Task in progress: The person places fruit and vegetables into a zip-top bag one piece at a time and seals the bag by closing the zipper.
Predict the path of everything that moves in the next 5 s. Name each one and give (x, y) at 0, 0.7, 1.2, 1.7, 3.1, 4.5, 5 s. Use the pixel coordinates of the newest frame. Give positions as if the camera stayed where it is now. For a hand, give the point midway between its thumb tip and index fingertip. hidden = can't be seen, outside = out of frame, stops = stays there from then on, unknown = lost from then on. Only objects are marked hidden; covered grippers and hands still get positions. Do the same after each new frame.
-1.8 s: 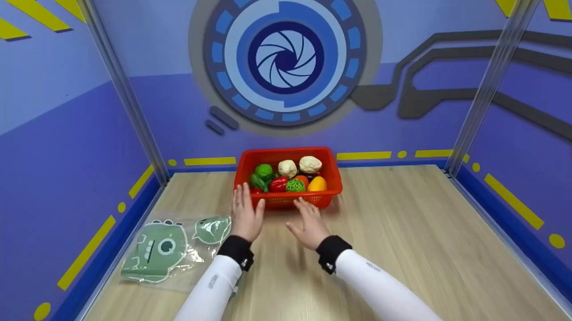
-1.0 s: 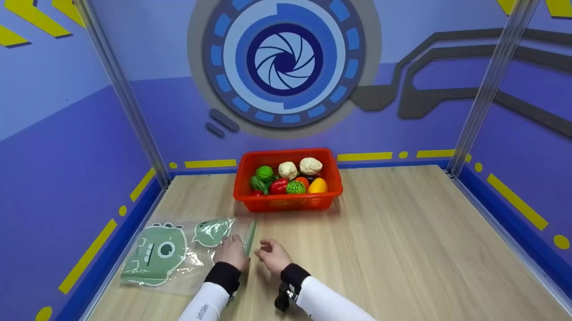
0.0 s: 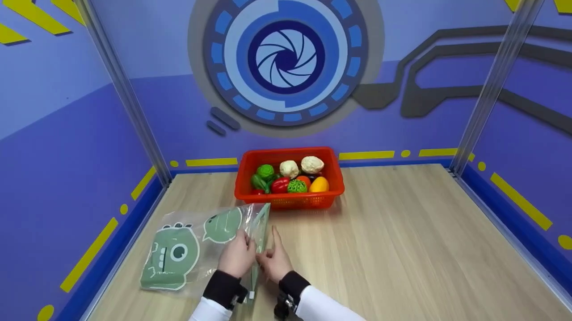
clear zip-top bag with green monster print: (206, 251) (203, 255) (208, 264) (206, 262) (202, 261) (215, 256) (216, 256)
red plastic basket: (290, 179) (290, 179) (290, 179) (290, 179) (328, 194) (351, 217) (353, 218)
left hand: (254, 244) (238, 224) (252, 228) (251, 226) (246, 228) (259, 220) (262, 221)
right hand: (268, 244) (276, 240) (279, 252) (309, 208) (366, 219) (393, 230) (358, 202)

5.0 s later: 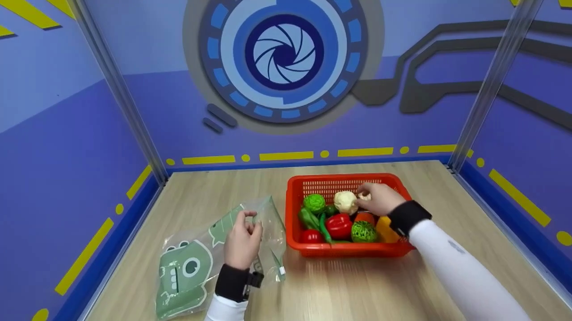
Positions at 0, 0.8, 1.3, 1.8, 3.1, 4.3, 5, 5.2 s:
small white cauliflower: (346, 202) (343, 201) (345, 200) (343, 189) (265, 232) hidden hidden hidden
right hand: (358, 201) (340, 200) (343, 203) (340, 194) (266, 236) (288, 212) (343, 189) (347, 204)

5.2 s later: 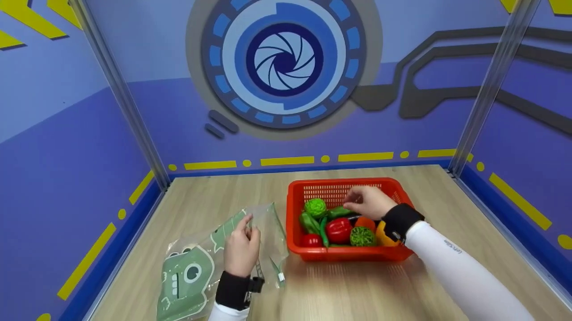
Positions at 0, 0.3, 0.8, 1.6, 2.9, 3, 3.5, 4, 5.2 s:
red bell pepper: (339, 230) (339, 230) (337, 230) (338, 227) (316, 208) (307, 211) (275, 237) hidden (239, 274)
left hand: (257, 224) (257, 224) (255, 224) (257, 224) (258, 224) (258, 224) (264, 223) (267, 223) (228, 209)
right hand: (347, 208) (345, 220) (337, 234) (337, 229) (314, 209) (305, 212) (273, 241) unknown

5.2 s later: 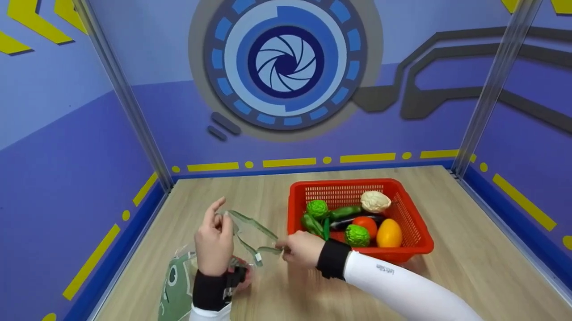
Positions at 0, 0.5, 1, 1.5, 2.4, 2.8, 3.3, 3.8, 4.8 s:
clear zip-top bag with green monster print: (214, 265) (228, 255) (233, 257) (236, 259) stops
large white cauliflower: (375, 202) (375, 202) (375, 202) (375, 202) (372, 202) (371, 201) (369, 201) (369, 201) (286, 225)
left hand: (229, 210) (228, 213) (249, 228) (253, 233) (259, 237) (260, 239) (259, 238) (261, 239) (275, 231)
right hand: (283, 254) (275, 229) (288, 238) (302, 222) (366, 190) (370, 196) (372, 202) (373, 202) (287, 228)

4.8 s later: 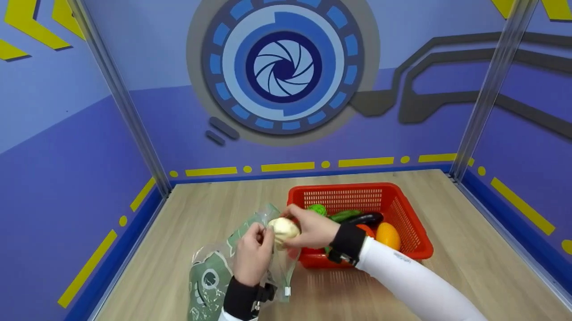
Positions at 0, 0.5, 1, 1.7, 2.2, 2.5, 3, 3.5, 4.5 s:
right hand: (285, 233) (280, 249) (273, 245) (278, 239) (297, 224) (318, 217) (345, 219) (345, 243) (341, 234)

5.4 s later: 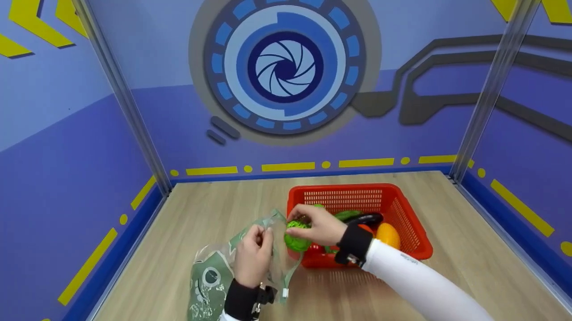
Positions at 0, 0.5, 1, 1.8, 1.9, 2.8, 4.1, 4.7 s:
green artichoke with dark markings: (298, 236) (278, 247) hidden hidden hidden hidden hidden hidden
green chili pepper: (326, 236) (326, 236) (326, 236) (326, 236) (326, 236) (326, 236) (325, 238) (317, 202)
right hand: (291, 230) (270, 246) unknown

